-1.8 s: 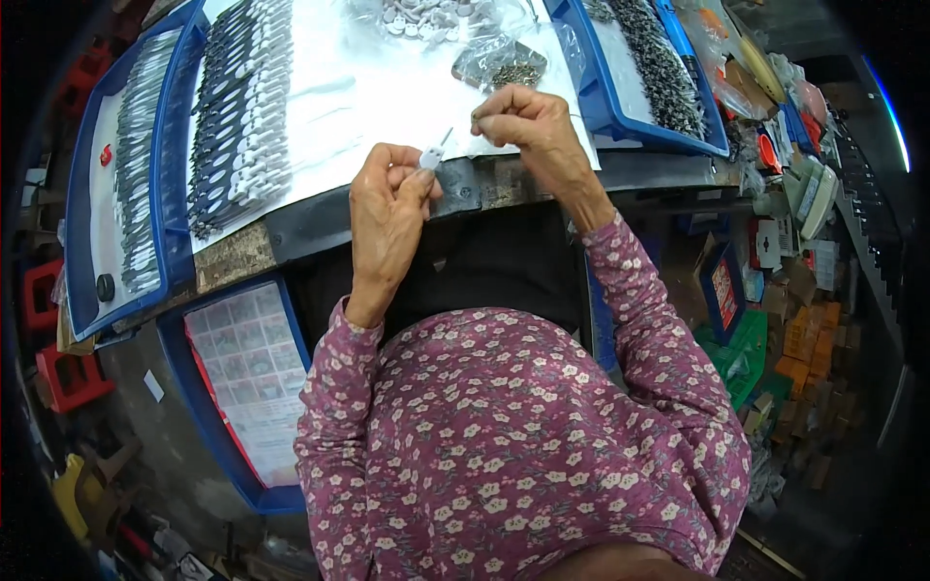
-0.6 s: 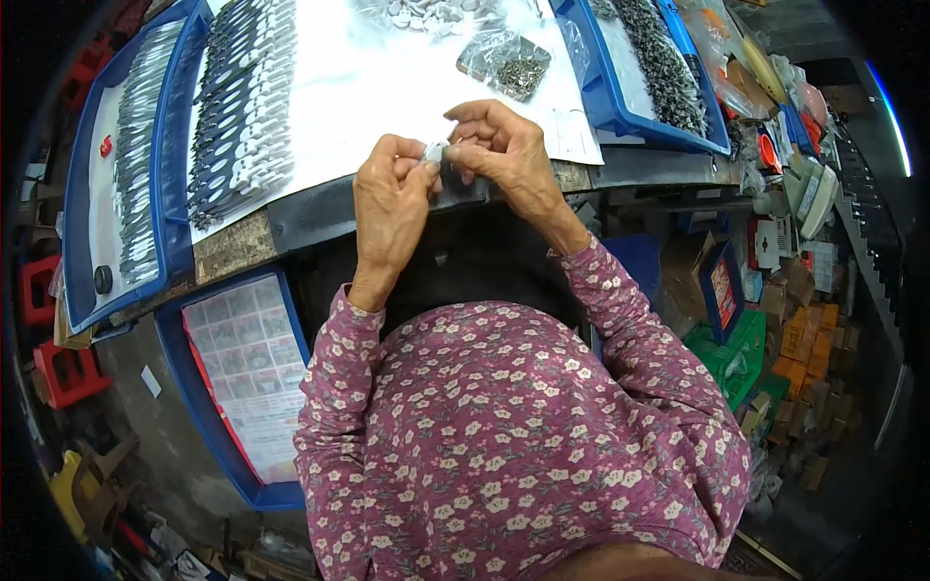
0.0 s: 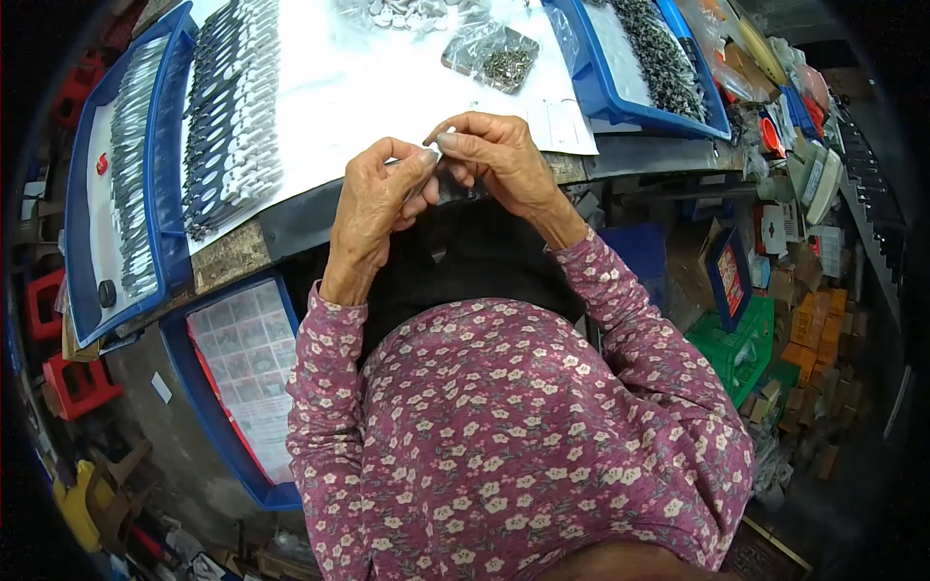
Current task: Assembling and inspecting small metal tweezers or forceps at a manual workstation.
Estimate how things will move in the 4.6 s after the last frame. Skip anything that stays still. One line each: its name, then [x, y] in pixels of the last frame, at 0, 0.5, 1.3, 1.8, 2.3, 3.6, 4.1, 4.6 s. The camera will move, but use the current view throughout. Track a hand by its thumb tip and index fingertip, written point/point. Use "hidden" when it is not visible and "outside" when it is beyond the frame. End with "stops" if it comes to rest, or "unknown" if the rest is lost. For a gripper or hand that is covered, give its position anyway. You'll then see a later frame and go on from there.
assembled metal tweezer-like tool with white cap: [432, 153] [445, 151] [434, 153] [429, 157] [414, 165] [417, 173] [428, 167] [411, 173]
left hand: [431, 153]/[427, 164] [445, 144]/[438, 164] [437, 160]/[430, 162] [433, 162]/[426, 165] [414, 172]/[411, 172] [416, 182]/[411, 184] [424, 160]/[426, 173] [398, 168]/[399, 181]
right hand: [448, 139]/[433, 140] [459, 136]/[446, 140] [513, 63]/[516, 60] [518, 63]/[518, 64] [440, 136]/[441, 138] [439, 150]/[436, 153] [440, 145]/[430, 150] [423, 153]/[414, 158]

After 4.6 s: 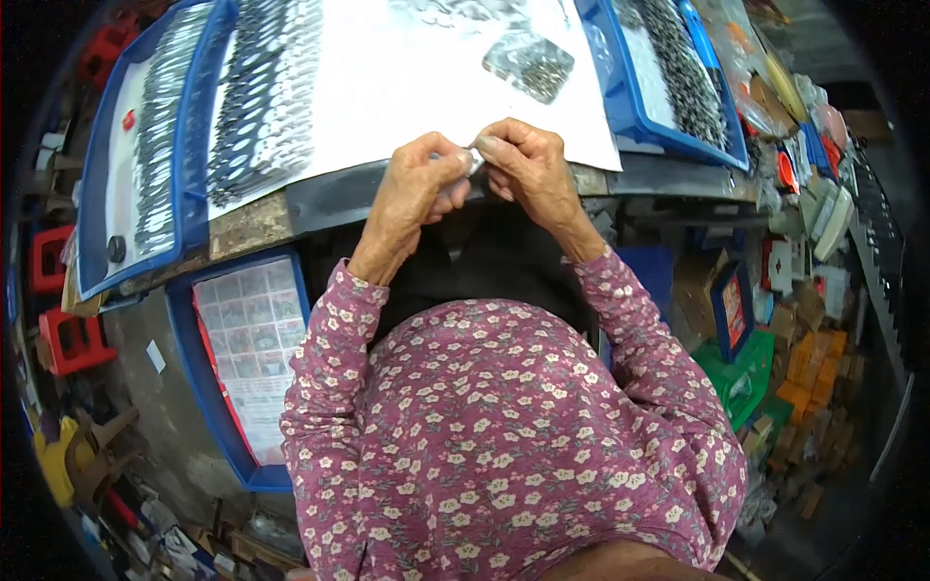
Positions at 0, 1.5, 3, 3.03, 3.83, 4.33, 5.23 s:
assembled metal tweezer-like tool with white cap: [472, 160] [218, 85] hidden hidden hidden hidden hidden
left hand: [462, 152]/[459, 165] [83, 247]/[79, 240] [115, 247]/[112, 237] [118, 244]/[115, 232] [155, 167]/[154, 150] [159, 153]/[164, 124] [154, 163]/[153, 134]
right hand: [486, 142]/[475, 147] [233, 73]/[230, 63] [370, 105]/[363, 94] [392, 95]/[386, 83] [711, 54]/[707, 52] [671, 5]/outside [681, 9]/[679, 5]

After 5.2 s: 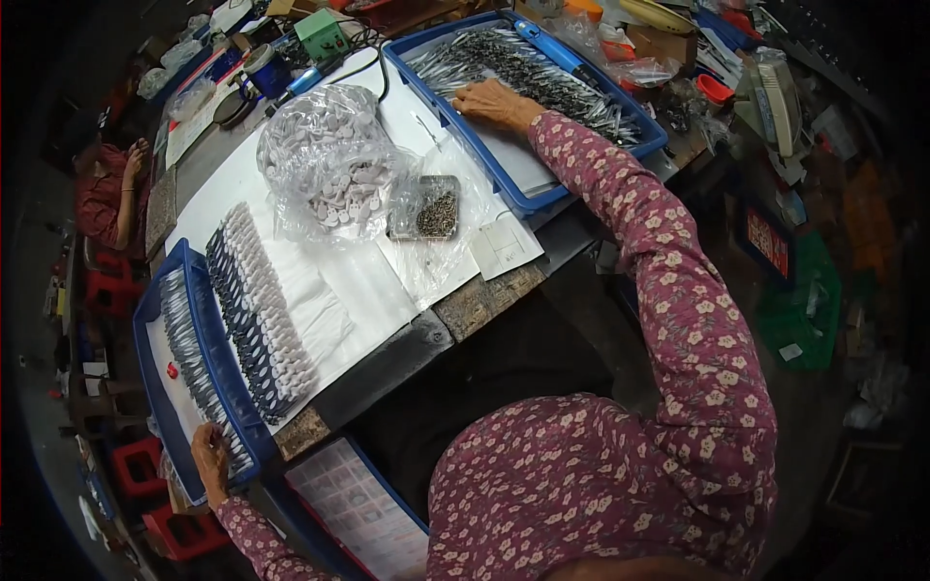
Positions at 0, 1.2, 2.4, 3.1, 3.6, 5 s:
silver metal tool leg: hidden [334, 420] [378, 436] [375, 436] [362, 435] [346, 407]
metal tool leg with dark fitting: hidden [354, 391] [386, 439] [381, 437] [365, 432] [348, 405]
left hand: [223, 444]/[214, 430] [333, 422]/[321, 404] [353, 414]/[358, 414] [357, 413]/[359, 414] [360, 412]/[363, 407] [349, 415]/[343, 412]
right hand: [464, 107]/[462, 104] [370, 404]/[368, 399] [364, 424]/[348, 400] [360, 407]/[350, 397] [358, 403]/[357, 396] [331, 278]/[334, 269]

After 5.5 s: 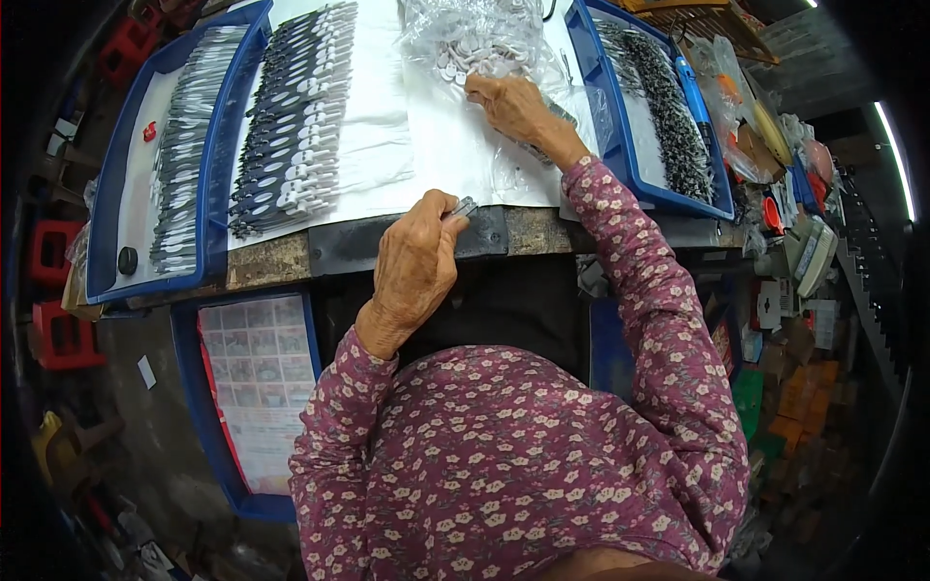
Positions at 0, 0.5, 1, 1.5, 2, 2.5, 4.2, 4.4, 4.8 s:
silver metal tool leg: [461, 209] [454, 206] [462, 204] [468, 212] [464, 225] [461, 245] [404, 350] [401, 342] [401, 334]
metal tool leg with dark fitting: [468, 209] [461, 205] [468, 203] [474, 211] [470, 225] [466, 247] hidden hidden hidden
white plastic cap with stem: hidden hidden [500, 183] [497, 197] [486, 215] [480, 239] [483, 344] [480, 334] [482, 327]
left hand: [452, 222]/[449, 212] [451, 220]/[446, 213] [456, 215]/[453, 209] [461, 222]/[459, 214] [459, 236]/[454, 225] [458, 255]/[454, 246] [476, 348]/[472, 342] [472, 338]/[470, 332] [470, 330]/[471, 325]
right hand: [482, 94]/[477, 92] [495, 112]/[492, 95] [500, 195]/[496, 178] [507, 189]/[491, 188] [496, 204]/[482, 211] [490, 231]/[477, 236] [487, 351]/[487, 341] [484, 341]/[486, 332] [488, 334]/[483, 321]

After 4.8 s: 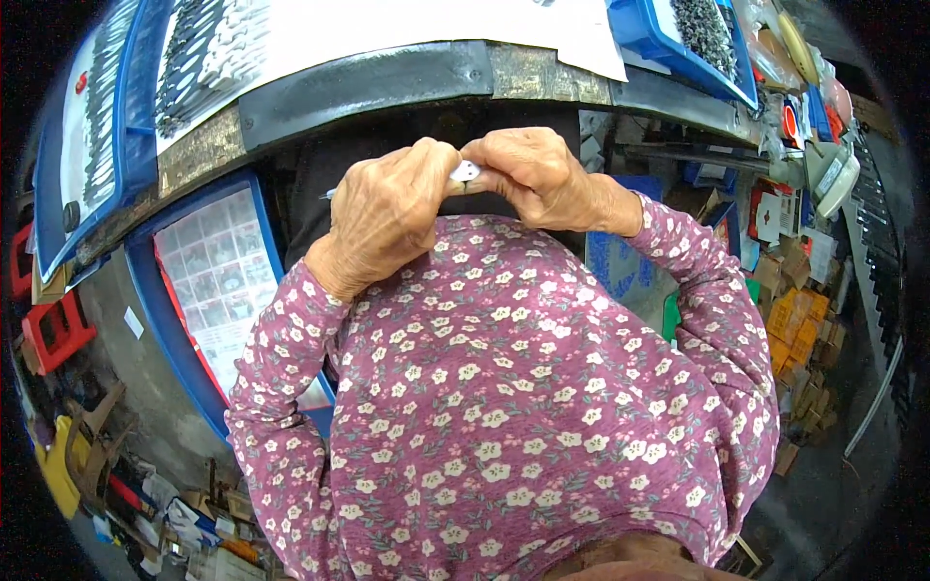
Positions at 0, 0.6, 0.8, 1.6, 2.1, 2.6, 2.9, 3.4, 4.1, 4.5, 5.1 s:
silver metal tool leg: [330, 193] [323, 130] [338, 107] [424, 9] hidden hidden hidden outside hidden hidden [459, 16]
white plastic cap with stem: [465, 171] [486, 97] [484, 47] outside outside outside outside outside outside outside outside
left hand: [445, 178]/[445, 167] [464, 106]/[465, 89] [468, 64]/[461, 46] [466, 3]/outside outside outside outside outside outside outside outside/[476, 4]
right hand: [474, 183]/[467, 161] [499, 118]/[486, 95] outside outside outside outside outside outside outside outside outside

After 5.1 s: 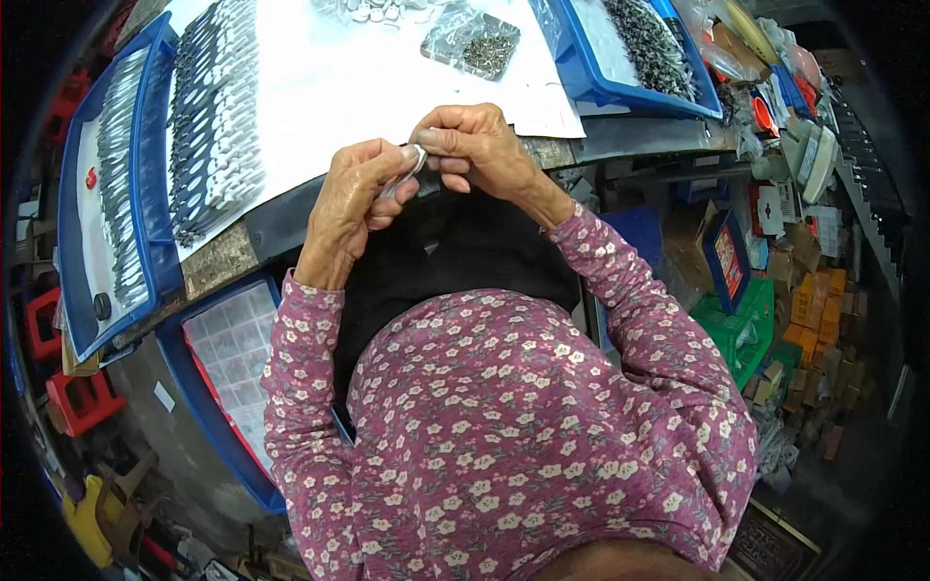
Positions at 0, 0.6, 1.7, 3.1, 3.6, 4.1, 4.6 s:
white plastic cap with stem: [417, 155] [416, 152] [425, 126] [414, 134] [415, 135] [396, 137] [394, 145]
left hand: [410, 148]/[405, 167] [409, 144]/[405, 163] [426, 120]/[417, 133] [411, 137]/[408, 141] [410, 142]/[407, 146] [395, 145]/[392, 151] [389, 149]/[386, 152]
right hand: [428, 132]/[414, 144] [426, 130]/[413, 140] [499, 47]/[488, 50] [496, 34]/[491, 39] [492, 33]/[487, 38] [459, 69]/[451, 68] [414, 137]/[400, 113]

